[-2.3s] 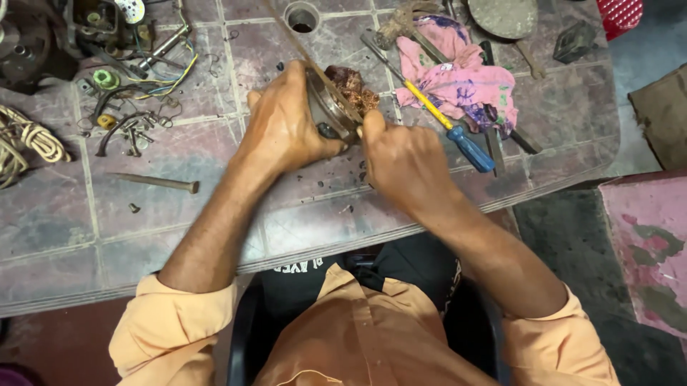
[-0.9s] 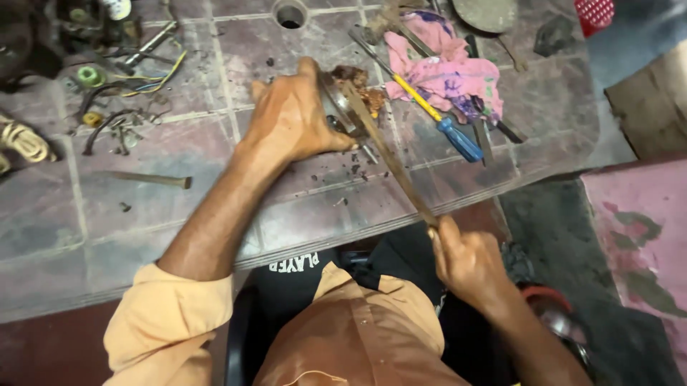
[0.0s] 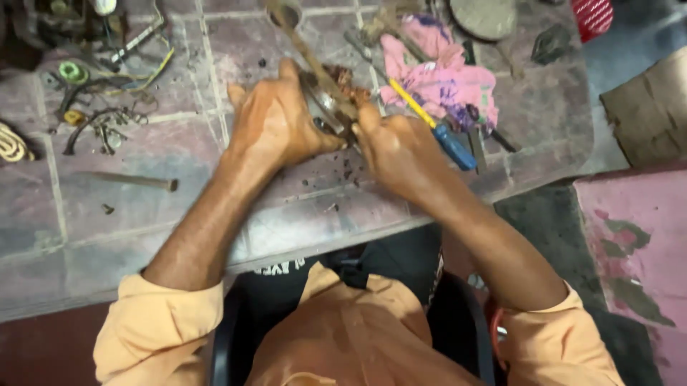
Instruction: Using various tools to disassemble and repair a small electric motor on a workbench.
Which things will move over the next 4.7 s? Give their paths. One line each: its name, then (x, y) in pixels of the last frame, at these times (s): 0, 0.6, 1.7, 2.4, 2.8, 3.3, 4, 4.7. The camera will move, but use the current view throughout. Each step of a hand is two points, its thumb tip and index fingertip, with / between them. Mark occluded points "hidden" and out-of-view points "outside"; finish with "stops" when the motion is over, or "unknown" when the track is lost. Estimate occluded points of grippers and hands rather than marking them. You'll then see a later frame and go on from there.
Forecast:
long rusty metal saw blade: (315, 64) (309, 76) (317, 80) (345, 110) (321, 68) (487, 100) (428, 110) (318, 86)
motor stator with copper windings: (327, 99) (322, 107) (330, 108) (335, 110) (340, 108) (331, 116) stops
left hand: (341, 145)/(290, 84) (337, 146)/(283, 86) (338, 149)/(290, 85) (342, 156)/(294, 89) (342, 154)/(292, 85) (340, 161)/(299, 91) (342, 160)/(306, 91) (344, 157)/(304, 95)
right hand: (362, 140)/(369, 127) (367, 154)/(372, 151) (366, 150)/(375, 147) (397, 199)/(405, 188) (370, 143)/(376, 145) (451, 215)/(450, 209) (433, 200)/(426, 192) (392, 172)/(391, 164)

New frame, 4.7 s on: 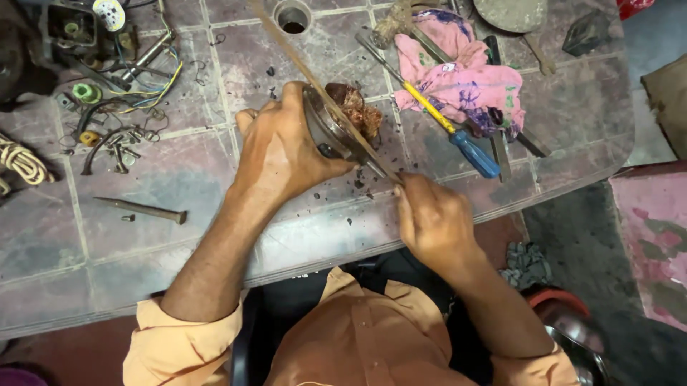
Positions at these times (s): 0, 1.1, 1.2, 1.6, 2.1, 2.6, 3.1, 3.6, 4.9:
long rusty metal saw blade: (322, 91) (286, 76) (300, 82) (293, 65) (311, 74) (322, 88) (348, 112) (361, 128) (323, 86)
motor stator with copper windings: (338, 121) (303, 101) (304, 97) (313, 101) (331, 117) (328, 105) (328, 99) (327, 104) (333, 120)
left hand: (350, 168)/(307, 101) (324, 141)/(264, 74) (326, 138)/(263, 76) (331, 138)/(286, 76) (336, 156)/(293, 78) (332, 152)/(283, 77) (335, 150)/(282, 73) (338, 154)/(291, 86) (334, 166)/(292, 86)
right hand: (401, 188)/(401, 179) (348, 144)/(358, 148) (363, 162)/(372, 162) (353, 144)/(356, 136) (361, 160)/(368, 137) (377, 170)/(381, 165) (397, 196)/(404, 185) (403, 217)/(411, 205) (370, 161)/(375, 149)

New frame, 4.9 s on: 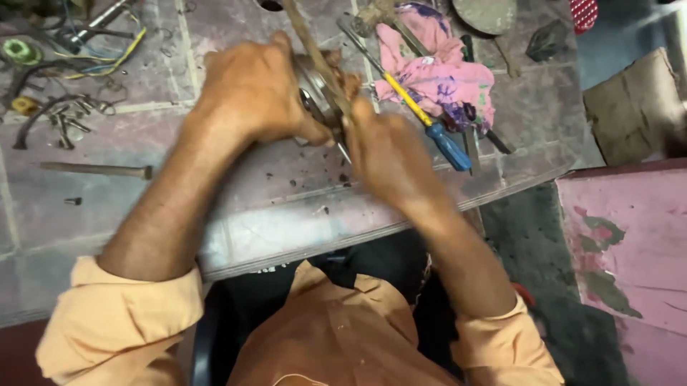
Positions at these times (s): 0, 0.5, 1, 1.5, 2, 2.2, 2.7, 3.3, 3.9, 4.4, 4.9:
long rusty metal saw blade: (315, 54) (337, 46) (314, 17) (312, 18) (359, 116) (310, 31) (330, 44) (312, 7) (337, 86) (470, 90) (365, 50)
motor stator with copper windings: (322, 90) (348, 96) (310, 57) (321, 57) (316, 51) (313, 64) (324, 51) (318, 54) (327, 52) (320, 53) (323, 55)
left hand: (321, 138)/(280, 51) (344, 147)/(306, 66) (322, 94)/(270, 19) (307, 90)/outside (292, 77)/outside (303, 74)/(281, 12) (307, 95)/outside (314, 98)/(288, 10) (316, 104)/(295, 13) (316, 112)/outside (317, 107)/outside
right hand: (356, 135)/(362, 124) (371, 141)/(382, 134) (351, 92)/(359, 87) (340, 91)/(350, 79) (397, 201)/(404, 194) (352, 116)/(362, 114) (366, 144)/(372, 133) (350, 103)/(357, 97) (347, 197)/(357, 183) (434, 201)/(433, 186) (391, 172)/(405, 128)

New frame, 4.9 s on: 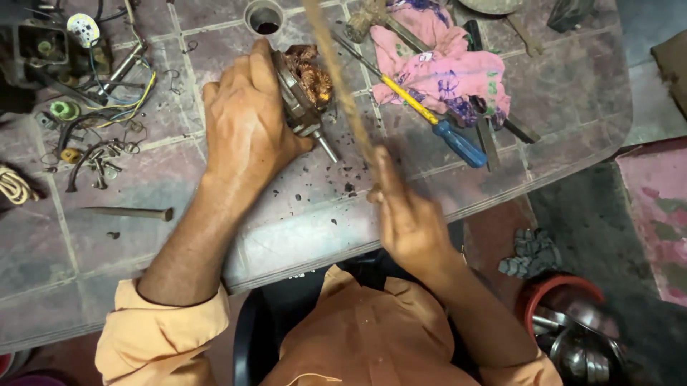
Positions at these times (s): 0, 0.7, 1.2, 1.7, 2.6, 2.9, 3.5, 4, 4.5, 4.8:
long rusty metal saw blade: (337, 77) (309, 84) (309, 84) (303, 74) (340, 109) (314, 79) (344, 124) (300, 54) (350, 139) (318, 94)
motor stator with copper windings: (301, 88) (305, 87) (310, 80) (303, 83) (321, 86) (316, 92) (311, 84) (316, 99) (323, 100) (292, 67)
left hand: (307, 136)/(260, 36) (298, 124)/(259, 48) (309, 128)/(263, 48) (303, 123)/(257, 45) (312, 126)/(284, 62) (314, 139)/(276, 67) (315, 138)/(270, 61) (300, 110)/(283, 60) (318, 149)/(285, 63) (300, 124)/(253, 35)
right hand: (385, 193)/(389, 148) (367, 191)/(353, 143) (362, 177)/(340, 127) (361, 162)/(338, 105) (381, 190)/(366, 138) (362, 164)/(342, 104) (400, 224)/(387, 168) (356, 141)/(335, 80) (387, 223)/(378, 174) (387, 192)/(364, 142)

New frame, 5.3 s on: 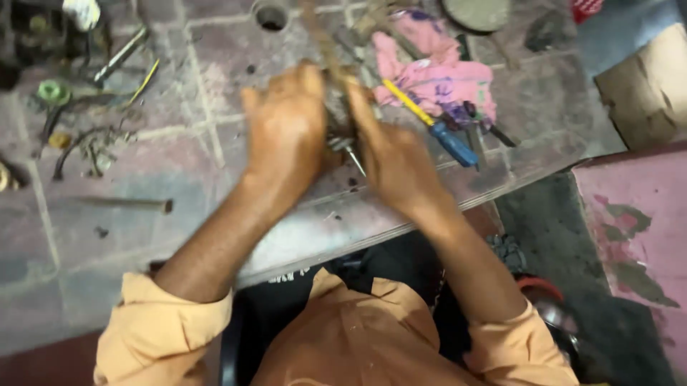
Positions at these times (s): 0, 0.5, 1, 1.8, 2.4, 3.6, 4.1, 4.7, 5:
long rusty metal saw blade: (331, 59) (355, 129) (360, 135) (466, 106) (331, 63) (368, 27) (365, 18) (404, 27) (384, 26)
motor stator with copper windings: (337, 105) (323, 86) (325, 87) (336, 101) (337, 105) (340, 95) stops
left hand: (318, 113)/(308, 66) (322, 135)/(291, 61) (321, 141)/(288, 42) (336, 155)/(314, 46) (337, 151)/(311, 53) (353, 145)/(308, 55) (351, 142)/(322, 53) stops
right hand: (374, 144)/(363, 87) (390, 216)/(384, 171) (408, 225)/(418, 173) (426, 204)/(428, 196) (350, 135)/(358, 134) (347, 101)/(364, 66) (350, 86)/(355, 89) (383, 85)/(380, 71) (373, 82)/(365, 77)

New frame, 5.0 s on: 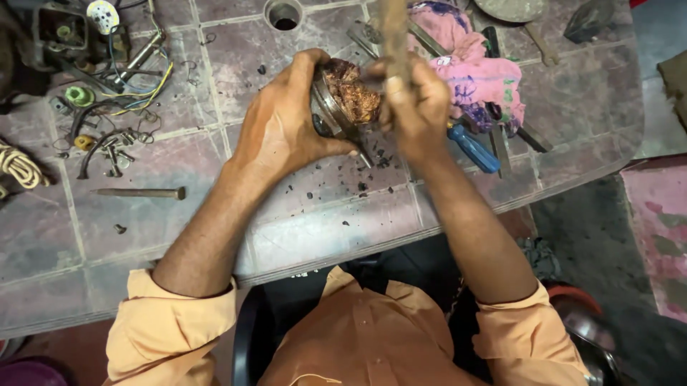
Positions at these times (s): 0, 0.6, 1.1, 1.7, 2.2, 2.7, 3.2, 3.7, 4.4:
long rusty metal saw blade: (394, 24) (418, 26) (409, 29) (373, 34) (361, 33) (382, 27) (386, 32) (404, 43) (374, 33)
right hand: (382, 84)/(375, 78) (399, 69)/(406, 58) (394, 80)/(399, 67) (348, 107)/(368, 78) (362, 94)/(370, 57) (370, 89)/(369, 65) (359, 102)/(368, 69) (379, 109)/(380, 63) (362, 97)/(364, 73)

